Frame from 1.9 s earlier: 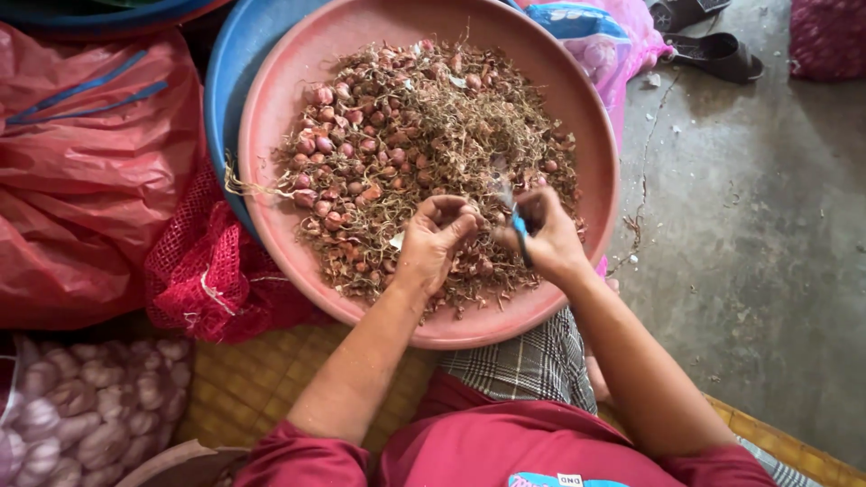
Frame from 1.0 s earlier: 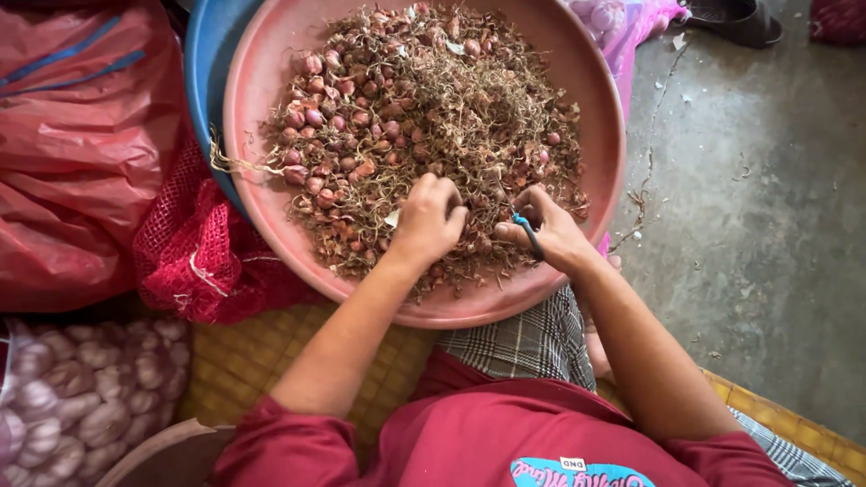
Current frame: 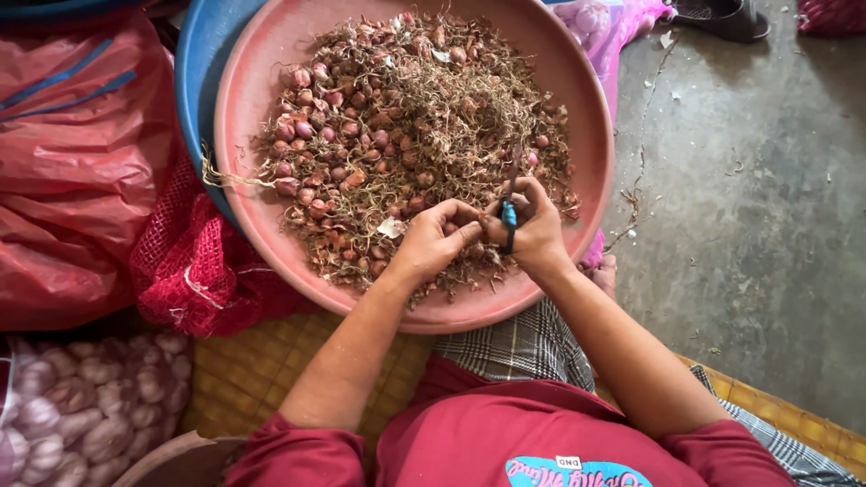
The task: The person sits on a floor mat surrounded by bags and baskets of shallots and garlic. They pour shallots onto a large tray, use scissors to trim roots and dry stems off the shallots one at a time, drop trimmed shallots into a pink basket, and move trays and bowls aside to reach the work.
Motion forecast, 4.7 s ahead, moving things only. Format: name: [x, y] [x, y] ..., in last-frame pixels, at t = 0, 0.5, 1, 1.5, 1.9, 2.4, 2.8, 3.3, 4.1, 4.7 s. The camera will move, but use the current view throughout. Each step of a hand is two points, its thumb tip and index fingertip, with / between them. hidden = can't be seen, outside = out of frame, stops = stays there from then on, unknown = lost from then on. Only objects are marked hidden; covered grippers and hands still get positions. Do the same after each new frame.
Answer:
scissors with blue and black handles: [509, 211] [491, 241] [512, 221] [504, 228] [489, 237] [531, 225] [500, 233] [491, 235] [499, 222] [519, 230]
left hand: [479, 227]/[480, 220] [464, 211]/[461, 206] [454, 209]/[459, 200] [456, 213]/[453, 201] [456, 214]/[451, 200] [451, 229]/[448, 225] [436, 240]/[436, 241] [422, 235]/[425, 236] [479, 240]/[476, 229] [467, 224]/[459, 218]
right hand: [484, 220]/[502, 192] [474, 256]/[494, 237] [488, 233]/[500, 206] [485, 244]/[506, 217] [477, 251]/[490, 239] [511, 233]/[520, 217] [481, 249]/[493, 228] [473, 251]/[484, 228] [479, 227]/[494, 201] [498, 244]/[517, 214]

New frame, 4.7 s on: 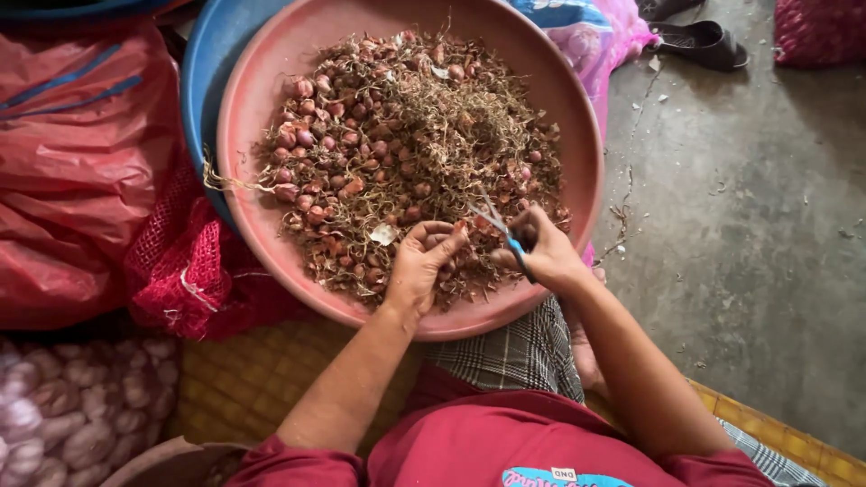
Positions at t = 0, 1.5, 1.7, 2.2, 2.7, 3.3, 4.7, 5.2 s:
scissors with blue and black handles: [511, 242] [476, 259] [474, 255] [497, 242] [502, 249] [475, 259] [477, 263] [473, 254]
handful of trimmed shallots: hidden hidden hidden [421, 240] [430, 249] [439, 259] [445, 263] [431, 254]
left hand: [460, 235]/[453, 229] [436, 246]/[433, 232] [438, 246]/[433, 229] [428, 201]/[425, 211] [427, 199]/[426, 199] [436, 222]/[438, 223] [430, 225]/[433, 236] [425, 216]/[420, 230]
right hand: [490, 255]/[509, 227] [464, 273]/[474, 263] [461, 273]/[474, 260] [477, 252]/[491, 241] [482, 257]/[490, 250] [460, 273]/[473, 257] [465, 279]/[482, 262] [494, 262]/[494, 237]

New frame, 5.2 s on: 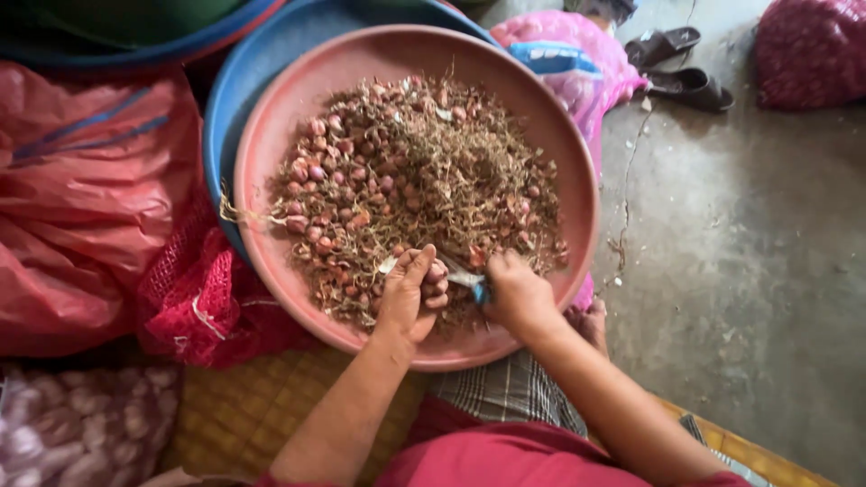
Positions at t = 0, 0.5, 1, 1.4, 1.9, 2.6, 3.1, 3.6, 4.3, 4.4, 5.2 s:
large round pink tray: [417, 198] [417, 198] [417, 198] [417, 198] [417, 198] [430, 221] [509, 261] [628, 288] [756, 348] [753, 333] [750, 333]
scissors with blue and black handles: [475, 285] [716, 412] stops
teal plastic bowl: hidden [348, 99] [348, 99] [369, 91] [436, 181] [781, 307] stops
large round blue tray: [244, 88] [244, 88] [244, 88] [244, 88] [244, 88] [244, 88] [244, 88] [244, 88] [244, 88] [244, 88] [387, 179]
handful of trimmed shallots: [434, 285] [454, 255] [483, 279] [506, 273] hidden hidden hidden hidden hidden hidden hidden
left hand: [428, 249]/[423, 262] [471, 243]/[469, 244] [374, 180]/[368, 191] [339, 166]/[329, 153] [335, 199]/[322, 197] [260, 231]/[220, 237] [338, 243]/[310, 237] [441, 218]/[424, 214] [614, 247]/[593, 237] [623, 248]/[594, 236] [494, 240]/[510, 241]
right hand: [496, 294]/[495, 270] [485, 248]/[468, 266] [483, 242]/[475, 244] [505, 228]/[497, 249] [581, 232]/[588, 224] [586, 267]/[584, 265] [648, 307]/[642, 300] [762, 404]/[752, 379] [856, 454]/[851, 465] [835, 448]/[838, 474] [692, 353]/[687, 351]

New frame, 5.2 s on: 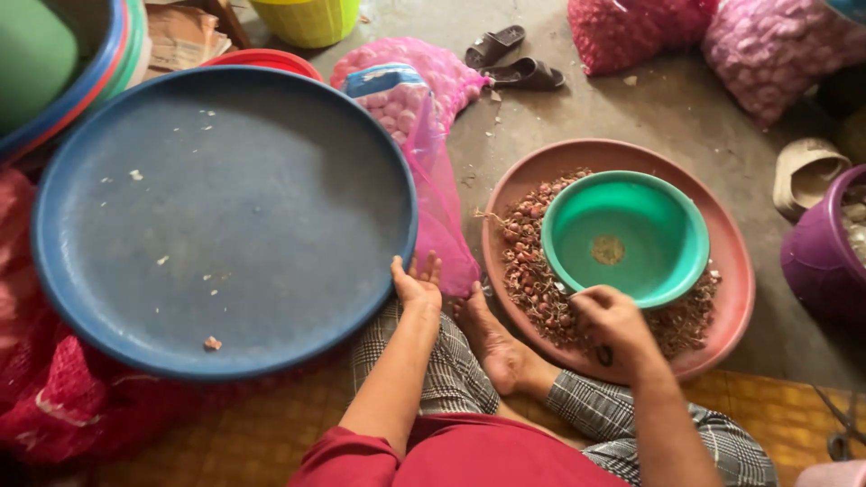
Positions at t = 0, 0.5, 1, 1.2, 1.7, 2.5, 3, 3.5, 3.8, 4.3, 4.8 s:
large round blue tray: [225, 223] [308, 168] [494, 118] [508, 111] [537, 103] stops
pink colander basket of shallots: hidden hidden hidden hidden outside outside outside [239, 440] [303, 407] [313, 436] [304, 404]
handful of trimmed shallots: hidden hidden [570, 339] [576, 333] [552, 283] hidden hidden hidden hidden hidden hidden
left hand: [389, 253]/[409, 249] [423, 249]/[432, 243] [500, 195]/[507, 204] [509, 195]/[513, 197] [542, 250]/[555, 264] [250, 422]/[246, 429] [257, 461]/[231, 479] [376, 372]/[366, 371] [436, 343]/[426, 342] [235, 450]/[183, 434] outside/[301, 470]
right hand: [577, 300]/[576, 300] [544, 314]/[542, 316] [556, 312]/[550, 315] [574, 294]/[559, 306] [555, 266]/[549, 268] [509, 289]/[507, 291] [357, 401]/[340, 425] [399, 429]/[369, 432] outside/[406, 430] [422, 457]/[401, 392] outside/[400, 440]

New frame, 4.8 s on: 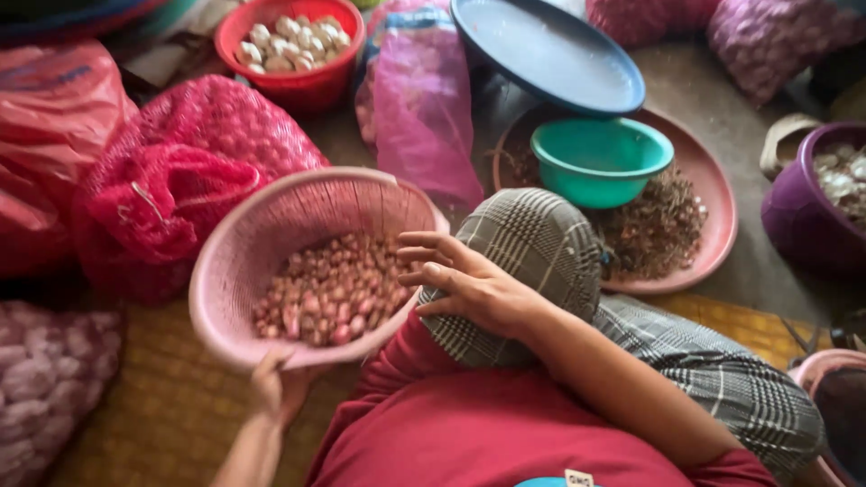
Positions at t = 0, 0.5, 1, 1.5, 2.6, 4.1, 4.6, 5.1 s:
teal plastic bowl: [601, 158] [601, 158] [601, 158] [601, 158] [629, 174] [611, 181] [617, 186] [622, 182]
large round blue tray: [547, 49] [547, 49] [547, 49] [547, 49] [547, 49] outside hidden hidden
pink colander basket of shallots: [319, 266] [389, 243] [427, 188] [415, 127] [401, 119] stops
left hand: [290, 343]/[308, 334] [383, 357]/[403, 345] [413, 243]/[428, 232] [349, 142]/[309, 141] [517, 122]/[531, 81] [110, 3]/outside unknown
right hand: [429, 269]/[404, 243] [474, 308]/[447, 259] [638, 215]/[544, 195] [679, 233]/[596, 220] [630, 226]/[618, 221] [603, 235]/[597, 220] [601, 237]/[597, 226] [617, 244]/[606, 233]

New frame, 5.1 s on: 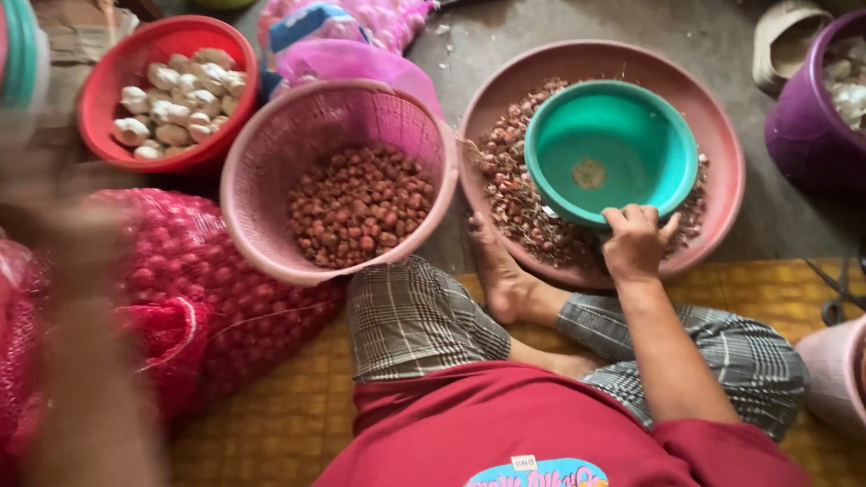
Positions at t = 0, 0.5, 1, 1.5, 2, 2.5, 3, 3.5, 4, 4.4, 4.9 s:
large round pink tray: [602, 165] [585, 164] [598, 160] [634, 126] [554, 12] [513, 32] [618, 127] [612, 133] stops
teal plastic bowl: [610, 153] [684, 162] [718, 141] [684, 263] [702, 252] [654, 184] hidden hidden hidden hidden hidden
right hand: [619, 225]/[605, 216] [686, 245]/[670, 232] [715, 248]/[710, 227] [779, 388]/[751, 352] [783, 380]/[757, 349] [640, 236]/[627, 219] [753, 225]/[748, 215] [614, 212]/[617, 199] [636, 117]/[621, 101] [497, 156]/[495, 151] [663, 115]/[681, 89]

